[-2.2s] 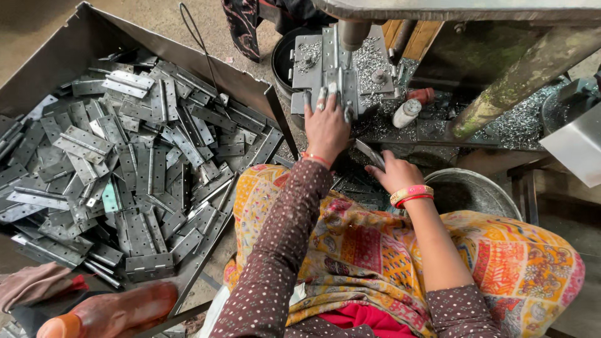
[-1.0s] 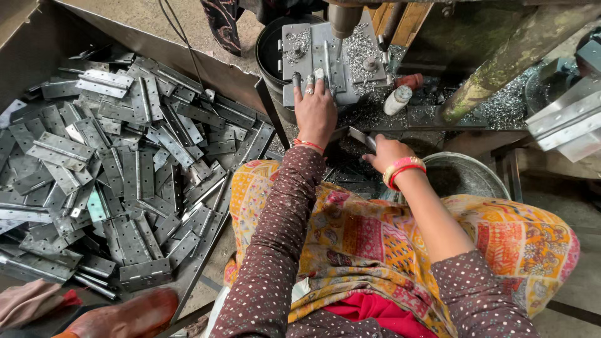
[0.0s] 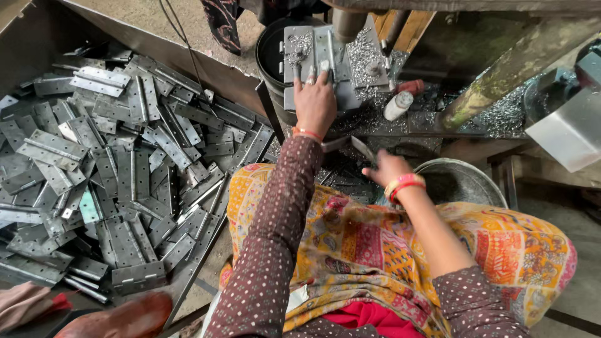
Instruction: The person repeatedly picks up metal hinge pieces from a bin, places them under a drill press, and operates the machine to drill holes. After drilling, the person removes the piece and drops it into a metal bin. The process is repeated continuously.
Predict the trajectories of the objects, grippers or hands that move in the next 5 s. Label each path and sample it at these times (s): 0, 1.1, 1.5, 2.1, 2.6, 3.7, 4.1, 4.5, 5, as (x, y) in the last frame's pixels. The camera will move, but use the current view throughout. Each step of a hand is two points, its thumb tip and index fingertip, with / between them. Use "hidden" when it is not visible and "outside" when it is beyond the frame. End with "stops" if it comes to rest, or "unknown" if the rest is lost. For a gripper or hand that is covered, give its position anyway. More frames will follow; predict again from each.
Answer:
metal drill press lever handle: (364, 150) (374, 149) (374, 149) (366, 158) (366, 162) (368, 146) (373, 159) stops
steel hinge: (332, 54) (335, 98) (312, 86) (334, 79) (331, 75) (329, 44) (334, 46) stops
left hand: (327, 87)/(327, 85) (340, 110)/(339, 101) (318, 94)/(305, 85) (333, 102)/(327, 88) (329, 93)/(328, 86) (328, 78)/(329, 80) (324, 92)/(325, 87) (147, 180)/(115, 178) (152, 175)/(136, 166)
right hand: (366, 168)/(383, 156) (392, 132)/(413, 115) (392, 134)/(411, 118) (362, 171)/(383, 156) (364, 172)/(380, 161) (369, 164)/(387, 159) (378, 170)/(391, 161) (398, 146)/(409, 136) (403, 148)/(416, 136)

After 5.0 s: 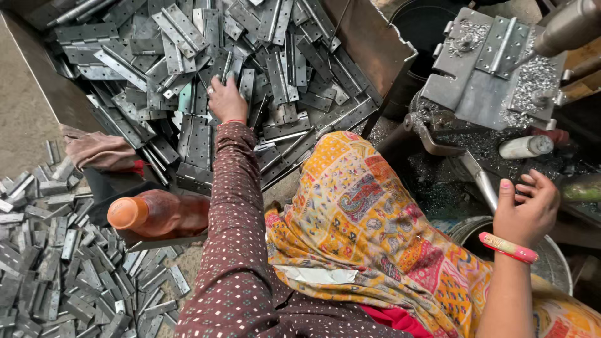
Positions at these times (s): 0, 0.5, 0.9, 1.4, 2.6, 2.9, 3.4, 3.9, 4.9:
metal drill press lever handle: (481, 180) (481, 180) (481, 180) (481, 180) (452, 185) (456, 176) (454, 179) (448, 188) (479, 183)
steel hinge: (502, 46) (502, 46) (502, 46) (502, 46) (507, 24) hidden hidden hidden hidden
steel hinge: hidden (242, 88) (243, 82) (461, 92) (476, 78) (478, 78) (485, 66) (486, 56) (447, 87)
left hand: (239, 93)/(231, 77) (243, 102)/(237, 94) (243, 95)/(232, 79) (453, 113)/(445, 94) (464, 106)/(463, 100) (468, 102)/(466, 98) (463, 98)/(464, 95) (466, 82)/(463, 86) (433, 97)/(437, 75)
right hand: (505, 187)/(528, 183) (497, 181)/(521, 176) (496, 182)/(526, 175) (480, 180)/(509, 171) (441, 196)/(460, 196) (445, 193)/(467, 193) (444, 195)/(465, 193) (436, 197)/(456, 197) (508, 175)/(539, 171)

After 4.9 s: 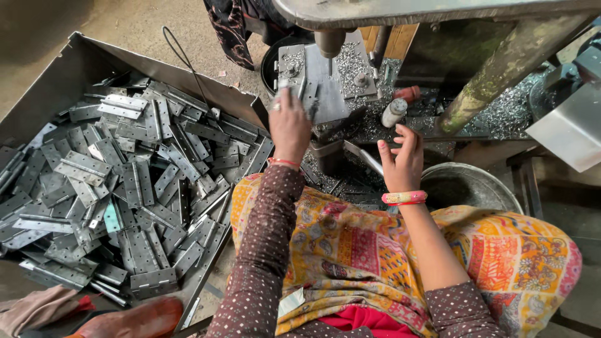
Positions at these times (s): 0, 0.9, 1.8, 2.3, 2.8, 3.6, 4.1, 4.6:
metal drill press lever handle: (364, 157) (363, 151) (364, 156) (369, 169) (368, 155) (368, 155) (358, 150) (357, 155)
steel hinge: (308, 97) (324, 85) (322, 56) stops
steel hinge: hidden hidden hidden hidden hidden (196, 118) (302, 96) (309, 104)
left hand: (300, 110)/(293, 93) (322, 110)/(323, 104) (324, 98)/(326, 97) (321, 89)/(323, 89) (190, 159)/(180, 151) (190, 133)/(164, 118) (310, 122)/(311, 103) (310, 114)/(295, 98)
right hand: (379, 141)/(396, 125) (362, 172)/(382, 159) (363, 180)/(378, 169) (369, 181)/(385, 171) (388, 152)/(399, 138) (377, 154)/(390, 135) (364, 157)/(377, 141) (362, 159)/(375, 141)

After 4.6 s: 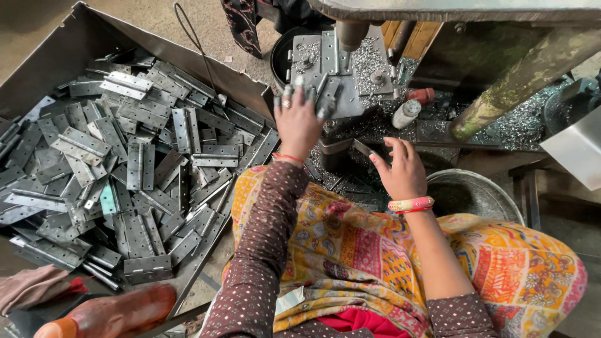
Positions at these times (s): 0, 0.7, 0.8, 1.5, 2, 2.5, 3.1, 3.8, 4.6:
metal drill press lever handle: (367, 151) (369, 153) (369, 152) (372, 163) (366, 163) (364, 163) (367, 165) (373, 152) (373, 152)
steel hinge: (336, 53) (336, 53) (336, 53) (338, 33) hidden hidden hidden hidden hidden
steel hinge: (322, 95) (337, 90) (336, 88) (341, 80) (335, 72) (333, 58) (336, 48) (350, 113) (337, 92)
left hand: (322, 105)/(308, 88) (335, 107)/(332, 94) (336, 106)/(334, 94) (338, 97)/(337, 85) (331, 95)/(330, 91) (335, 86)/(335, 82) (329, 78)/(330, 77) (341, 127)/(344, 118) (338, 117)/(331, 99)
right hand: (372, 155)/(387, 138) (370, 159)/(388, 145) (366, 164)/(387, 150) (370, 181)/(385, 172) (367, 178)/(382, 168) (367, 176)/(384, 167) (365, 176)/(381, 163) (390, 135)/(415, 119) (383, 139)/(403, 124)

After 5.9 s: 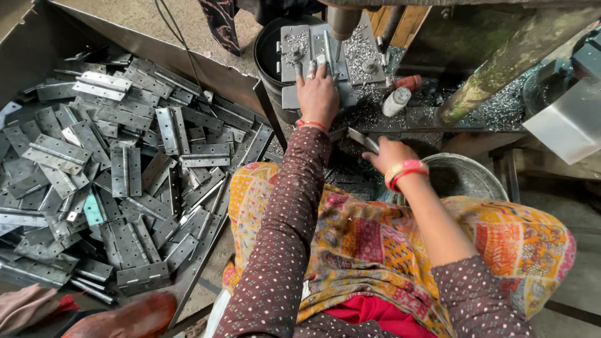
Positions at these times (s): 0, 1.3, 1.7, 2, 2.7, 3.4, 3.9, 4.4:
metal drill press lever handle: (363, 141) (375, 155) (369, 151) (369, 147) (371, 149) (367, 151) (368, 163) (365, 158)
steel hinge: (329, 55) (330, 44) (330, 44) (330, 44) (330, 44) (325, 29) hidden hidden
steel hinge: (173, 131) (173, 131) (178, 124) (184, 112) (334, 102) (331, 75) (333, 74) (330, 57)
left hand: (327, 85)/(328, 86) (251, 94)/(245, 77) (189, 135)/(176, 127) (187, 126)/(181, 120) (326, 129)/(320, 109) (332, 107)/(330, 99) (331, 99)/(329, 98) (334, 82)/(332, 78)
right hand: (366, 160)/(384, 155) (379, 164)/(394, 154) (380, 164)/(397, 151) (376, 161)/(392, 149) (368, 164)/(385, 150) (367, 169)/(382, 160) (367, 174)/(382, 168) (367, 172)/(382, 166)

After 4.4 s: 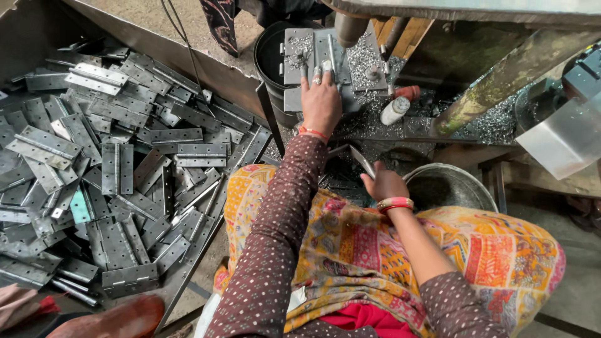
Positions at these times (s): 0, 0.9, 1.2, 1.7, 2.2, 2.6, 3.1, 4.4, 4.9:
metal drill press lever handle: (362, 161) (362, 147) (375, 152) (375, 152) (375, 152) (362, 162) (363, 157) stops
steel hinge: (332, 58) (327, 50) (347, 116) (321, 89) (329, 83) (328, 82) (328, 61) (327, 47) (327, 47)
left hand: (333, 83)/(331, 79) (328, 84)/(325, 92) (340, 138)/(338, 126) (320, 105)/(315, 88) (331, 116)/(325, 100) (325, 112)/(323, 99) (327, 98)/(325, 91) (284, 99)/(284, 85) (169, 196)/(165, 194)
right hand: (363, 175)/(378, 170) (374, 150)/(391, 136) (386, 135)/(406, 121) (380, 138)/(400, 122) (374, 144)/(394, 129) (353, 176)/(372, 161) (360, 181)/(375, 170) (374, 164)/(388, 149) (386, 152)/(400, 135)

